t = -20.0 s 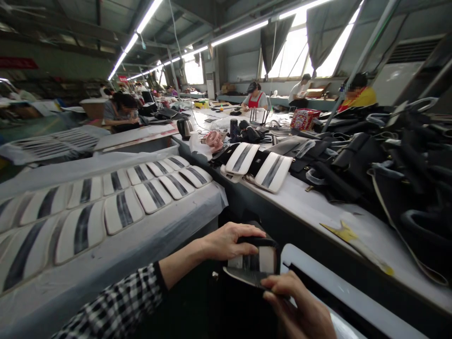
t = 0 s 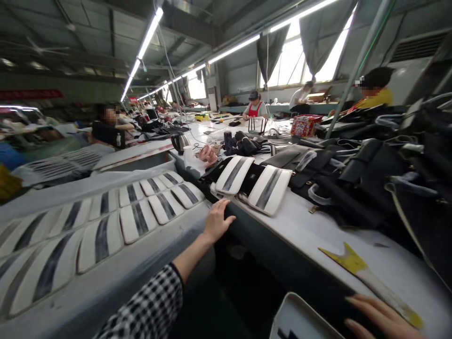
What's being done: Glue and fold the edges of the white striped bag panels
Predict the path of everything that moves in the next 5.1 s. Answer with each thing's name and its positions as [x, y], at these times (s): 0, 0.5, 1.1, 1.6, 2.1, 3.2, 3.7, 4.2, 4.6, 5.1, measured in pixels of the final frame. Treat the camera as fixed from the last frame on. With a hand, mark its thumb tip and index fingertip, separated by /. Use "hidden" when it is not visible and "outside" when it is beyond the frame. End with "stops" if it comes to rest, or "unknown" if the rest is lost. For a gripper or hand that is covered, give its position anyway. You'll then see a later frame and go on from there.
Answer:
white striped bag panel with black flap: [234, 175] [235, 169] [245, 122] [364, 255] outside outside outside outside outside outside
bag body with pale gray base: [304, 322] [304, 322] [304, 322] [304, 322] [304, 322] outside outside outside outside outside
left hand: [233, 217]/[230, 202] [231, 183]/[229, 180] [230, 157]/[231, 144] [321, 268]/[301, 225] outside [273, 309]/[279, 308] [272, 306]/[279, 309] [274, 298]/[295, 321] [273, 298]/[297, 322] [277, 300]/outside

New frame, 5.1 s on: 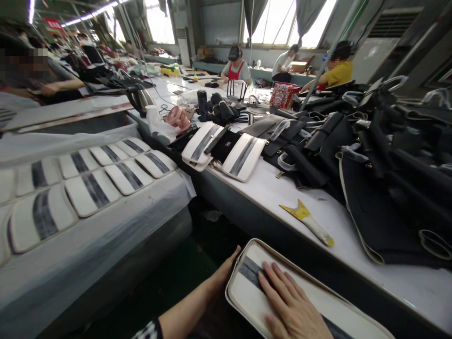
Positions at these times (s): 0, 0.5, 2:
white striped bag panel with black flap: [297, 303] [309, 311] [308, 309]
bag body with pale gray base: [291, 311] [301, 319] [297, 314]
left hand: [242, 245]/[266, 269] [239, 246]/[258, 261] [239, 261]/[249, 260]
right hand: [266, 309]/[258, 272] [253, 291]/[246, 259] [249, 297]/[240, 270]

